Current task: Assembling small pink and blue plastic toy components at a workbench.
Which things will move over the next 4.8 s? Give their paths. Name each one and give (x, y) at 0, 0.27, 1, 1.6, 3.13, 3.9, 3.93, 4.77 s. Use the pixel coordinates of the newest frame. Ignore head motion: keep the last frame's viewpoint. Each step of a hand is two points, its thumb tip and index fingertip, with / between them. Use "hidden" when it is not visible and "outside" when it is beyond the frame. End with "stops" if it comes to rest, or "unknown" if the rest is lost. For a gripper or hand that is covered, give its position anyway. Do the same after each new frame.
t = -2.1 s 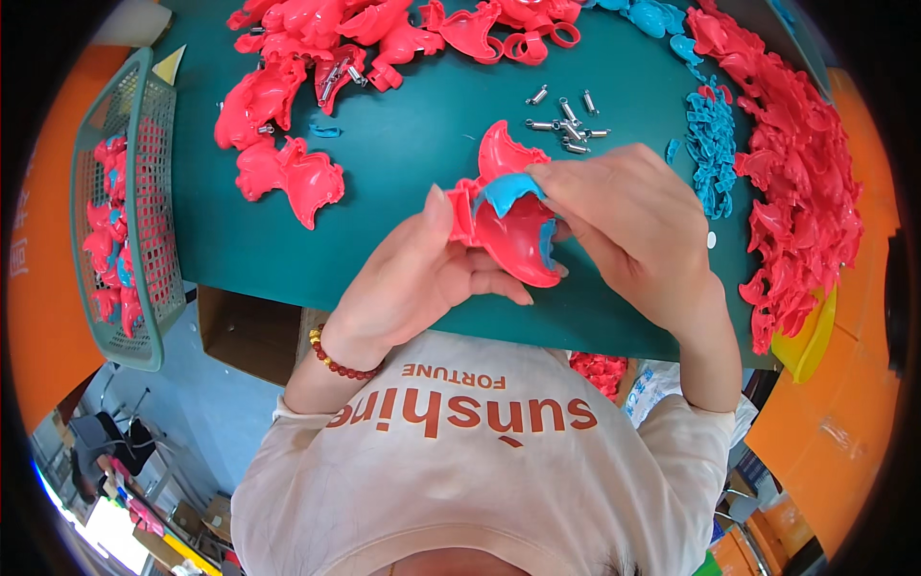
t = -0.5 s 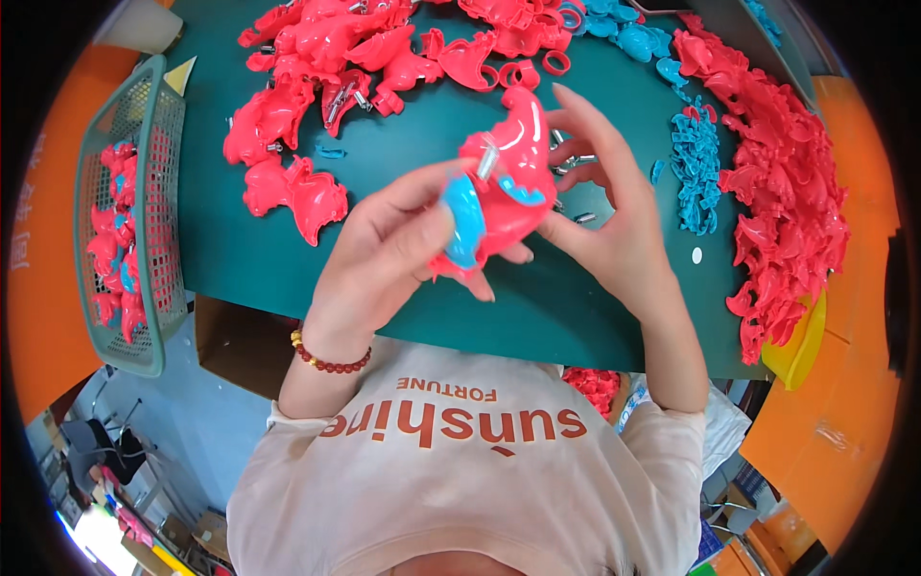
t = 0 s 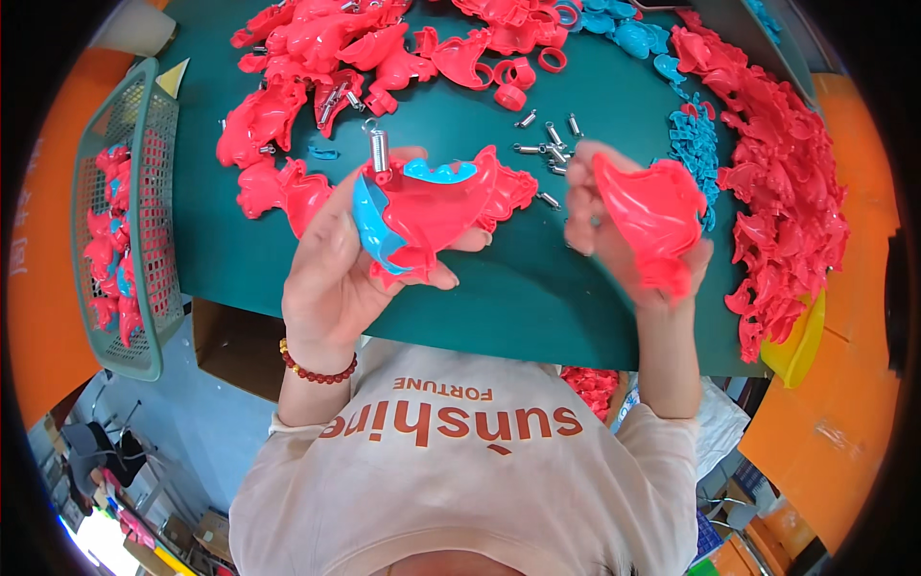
pink toy shell half with spring: (429, 213) (431, 208) (454, 244) (461, 250) (471, 248) (488, 283) (483, 281) (482, 268)
blue belly piece: (374, 223) (377, 217) (467, 282) (473, 284) (499, 238) (524, 268) (519, 265) (528, 247)
pink toy shell half: (652, 216) (634, 216) (526, 256) (526, 257) (538, 240) (559, 278) (554, 276) (563, 267)
left hand: (348, 215)/(428, 157) (339, 203)/(418, 157) (469, 316)/(464, 194) (487, 316)/(472, 209) (501, 302)/(478, 172) (480, 325)/(490, 225) (478, 325)/(488, 230) (476, 295)/(481, 222)
right hand: (681, 246)/(579, 142) (718, 227)/(553, 163) (501, 320)/(540, 160) (509, 317)/(536, 164) (506, 293)/(529, 161) (538, 336)/(518, 218) (537, 338)/(516, 221) (533, 321)/(524, 207)

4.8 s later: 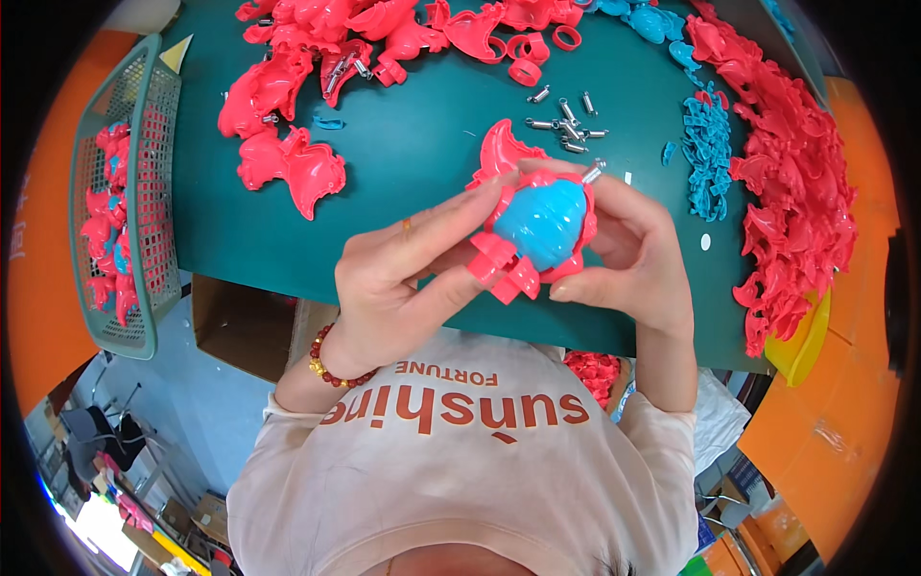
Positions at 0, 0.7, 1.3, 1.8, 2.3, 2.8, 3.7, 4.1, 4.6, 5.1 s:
pink toy shell half with spring: (492, 242) (527, 255) (509, 256) (493, 242) (483, 240) (497, 259) (559, 224) (586, 214) (633, 33) (622, 41)
blue belly piece: (541, 222) (567, 253) (554, 251) (528, 227) (515, 219) (535, 240) (567, 256) (604, 249) (633, 118) (641, 33)
pink toy shell half: (577, 245) (589, 281) (584, 275) (566, 239) (555, 237) (574, 261) (559, 287) (591, 284) (622, 148) (630, 59)
pink plastic ring: (567, 37) (567, 37) (567, 37) (567, 37) (567, 37) (567, 37) (567, 37) (567, 37) (567, 37) (593, 40)
left hand: (485, 271)/(493, 194) (501, 273)/(527, 220) (514, 327)/(503, 214) (512, 322)/(529, 193) (519, 316)/(501, 159) (521, 340)/(522, 172) (542, 297)/(575, 193) (538, 277)/(557, 199) (513, 217)/(515, 143) (493, 214)/(515, 168)
right hand: (545, 299)/(538, 181) (555, 322)/(566, 218) (538, 320)/(552, 212) (555, 283)/(559, 180) (530, 322)/(553, 186) (527, 338)/(563, 180) (543, 314)/(556, 214) (562, 313)/(596, 192) (616, 35)/(622, 27) (632, 43)/(628, 45)

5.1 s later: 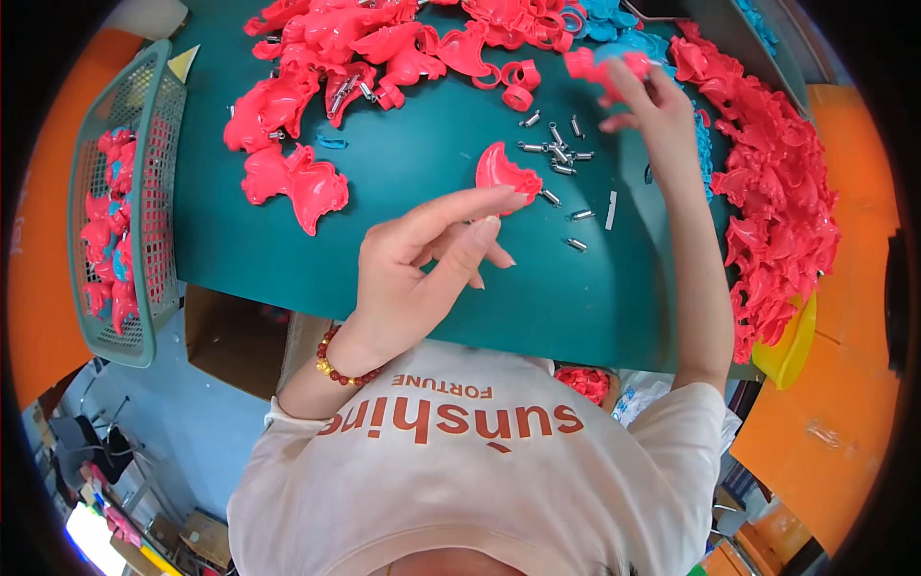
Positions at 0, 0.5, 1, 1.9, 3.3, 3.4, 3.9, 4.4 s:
pink toy shell half with spring: (604, 63) (487, 236) (506, 244) hidden hidden hidden hidden hidden
blue belly piece: (622, 55) (507, 250) (484, 264) hidden hidden hidden hidden hidden
pink toy shell half: (612, 81) (521, 285) (532, 283) hidden hidden hidden hidden hidden
pink plastic ring: (577, 63) (457, 292) hidden hidden hidden hidden hidden hidden
pink toy shell half: (317, 189) (317, 189) (317, 189) (317, 189) (489, 268) (490, 269) (495, 275) (487, 275)
small metal spring: (550, 196) hidden hidden hidden (508, 250) (512, 249) (520, 254) (527, 253)
left hand: (484, 232)/(504, 189) (353, 173)/(478, 100) (508, 285)/(521, 199) (106, 229)/(68, 215) (460, 257)/(476, 252) (461, 261)/(476, 257) (465, 263)/(483, 257) (462, 266)/(475, 256)
right hand: (613, 66)/(610, 67) (524, 291)/(500, 234) (491, 306)/(520, 216) (528, 227)/(510, 202) (536, 266)/(531, 252) (536, 267)/(526, 256) (549, 262)/(543, 250) (536, 258)/(538, 246)

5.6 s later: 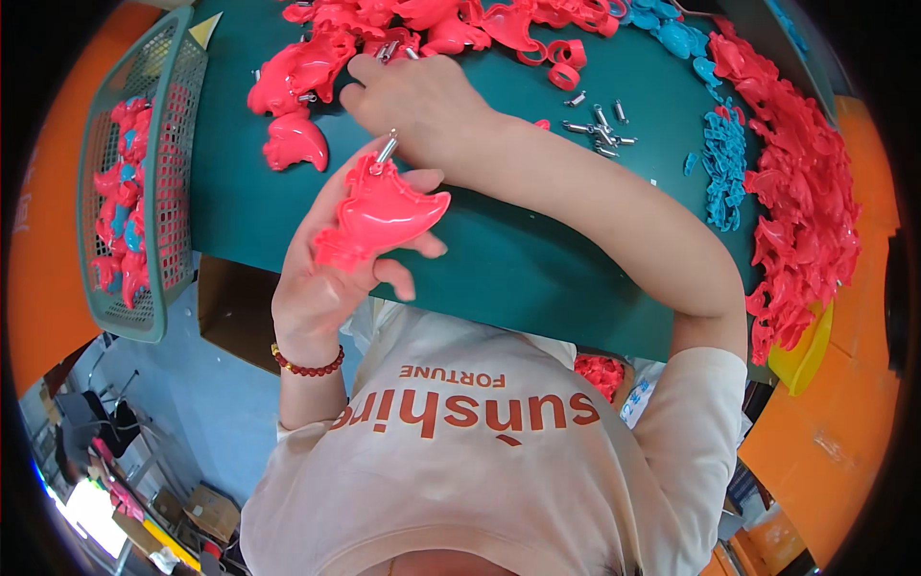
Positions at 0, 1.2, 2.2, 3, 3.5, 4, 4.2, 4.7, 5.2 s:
pink toy shell half: (386, 213) (546, 225) (525, 231) (549, 237) (533, 244) (525, 241) (525, 241) (539, 275) (459, 213)
small metal spring: (386, 150) (576, 167) (573, 196) hidden hidden hidden hidden hidden (446, 149)
small blue spine strip: hidden (578, 203) (567, 236) (571, 241) (573, 245) (563, 252) (562, 252) (522, 218) (483, 186)
blue belly piece: hidden hidden hidden (546, 196) (544, 198) (527, 197) (524, 198) (522, 247) (413, 206)
pink toy shell half: (545, 151) (545, 151) (545, 151) (545, 151) (545, 151) (545, 151) (545, 151) (545, 151) (544, 205)
left hand: (320, 264)/(386, 151) (445, 209)/(544, 167) (413, 128)/(554, 180) (434, 116)/(573, 187) (396, 115)/(572, 190) (415, 120)/(562, 191) (422, 122)/(561, 198) (509, 191)/(557, 221) (378, 176)/(456, 149)
right hand: (380, 118)/(381, 108) (591, 230)/(596, 209) (679, 51)/(674, 22) (597, 206)/(576, 184) (599, 200)/(586, 178) (577, 200)/(569, 185) (570, 205)/(568, 190) (571, 251)/(551, 204) (573, 218)/(565, 194)

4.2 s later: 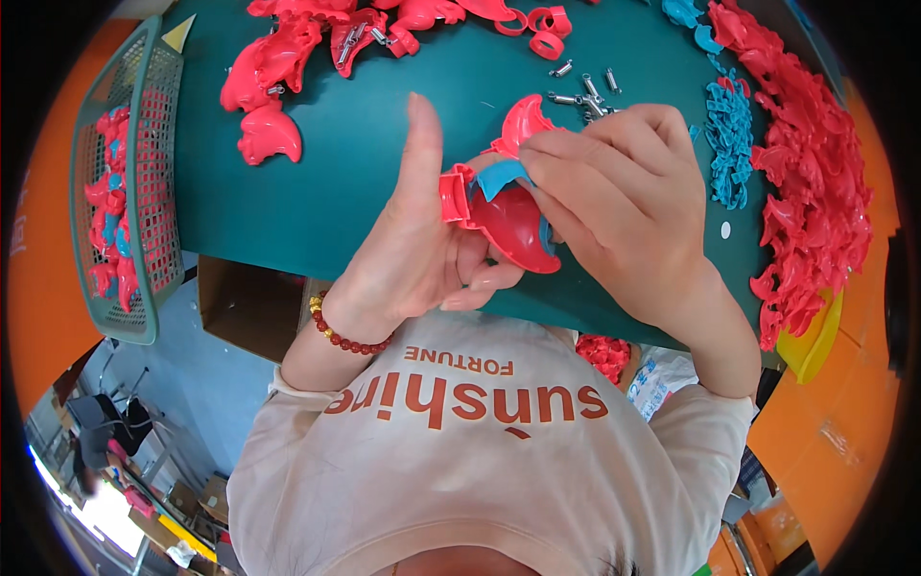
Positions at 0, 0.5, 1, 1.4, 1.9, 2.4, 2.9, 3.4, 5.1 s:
pink toy shell half: (507, 223) (522, 259) (434, 196) (448, 196) (519, 234) (479, 172) (486, 190) (489, 187) (552, 152)
small metal spring: hidden hidden (416, 129) (451, 132) (528, 174) (510, 153) (519, 178) (517, 175) (641, 162)
small blue spine strip: (545, 235) (502, 199) (457, 166) (474, 173) (543, 215) (537, 147) (544, 168) (548, 164) hidden
blue belly piece: (501, 177) (502, 230) (384, 192) (412, 180) (483, 222) (487, 202) (498, 226) (499, 225) (583, 185)
pink toy shell half: (524, 124) (524, 124) (528, 183) (531, 138) (530, 164) (547, 204) (549, 216) (550, 216) (583, 227)
left hand: (387, 103)/(547, 174) (482, 170)/(543, 200) (342, 164)/(430, 128) (377, 151)/(452, 142) (458, 195)/(515, 174) (502, 226)/(494, 120) (507, 266)/(502, 145) (508, 258)/(500, 139) (556, 261)/(528, 121)
right hand: (555, 183)/(549, 166) (558, 233)/(530, 182) (562, 196)/(551, 171) (548, 182)/(565, 132) (533, 219)/(558, 124) (528, 260)/(573, 131) (540, 280)/(568, 134) (538, 268)/(579, 136) (573, 248)/(585, 151)

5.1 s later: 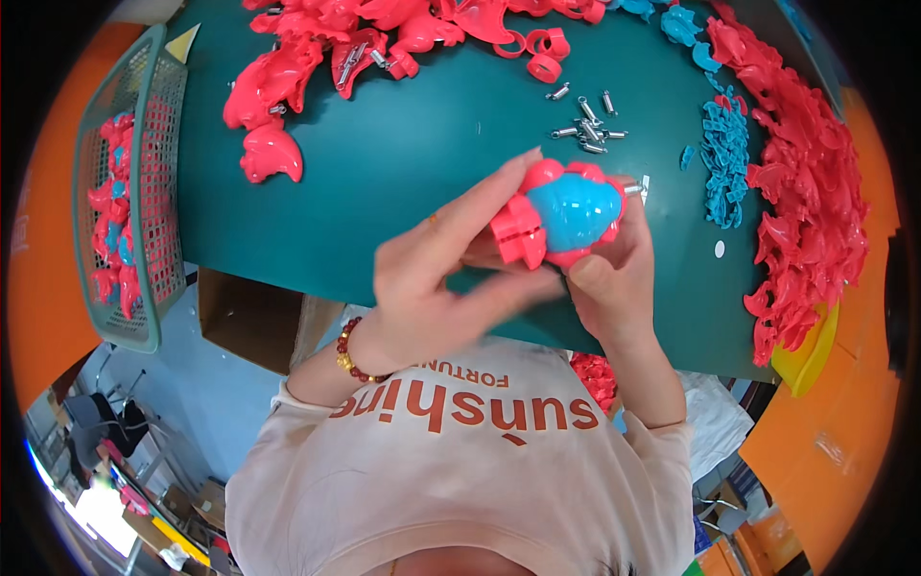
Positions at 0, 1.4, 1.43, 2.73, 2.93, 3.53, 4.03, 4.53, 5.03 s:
pink toy shell half: (544, 179) (674, 171) (672, 172) (543, 240) (517, 218) (487, 245) (461, 248) hidden hidden
small metal spring: (632, 189) (730, 234) (730, 234) (529, 243) (580, 151) (531, 151) (508, 159) hidden hidden
blue belly piece: (574, 212) (688, 208) (687, 210) (559, 218) (538, 220) (521, 235) (490, 244) hidden hidden
pink toy shell half: (573, 253) (670, 238) (667, 240) (546, 265) (576, 228) (561, 235) (532, 238) hidden hidden
pink plastic ring: (555, 43) (621, 183) (616, 187) (520, 284) (507, 297) (509, 311) (465, 321) hidden hidden
pink toy shell half: (271, 153) (271, 153) (271, 153) (271, 153) (271, 153) (271, 153) (271, 153) (271, 153) (400, 152)
left hand: (547, 286)/(521, 150) (583, 222)/(596, 157) (580, 223)/(592, 159) (550, 294)/(560, 225) (550, 377)/(537, 160) (539, 335)/(532, 171) (507, 333)/(497, 191) (194, 175)/(168, 135) (388, 194)/(386, 134)
right hand: (562, 273)/(578, 175) (650, 256)/(672, 161) (647, 260)/(677, 161) (543, 283)/(562, 221) (614, 197)/(562, 215) (582, 189)/(521, 209) (564, 199)/(498, 215) (576, 223)/(558, 193) (564, 229)/(560, 186)

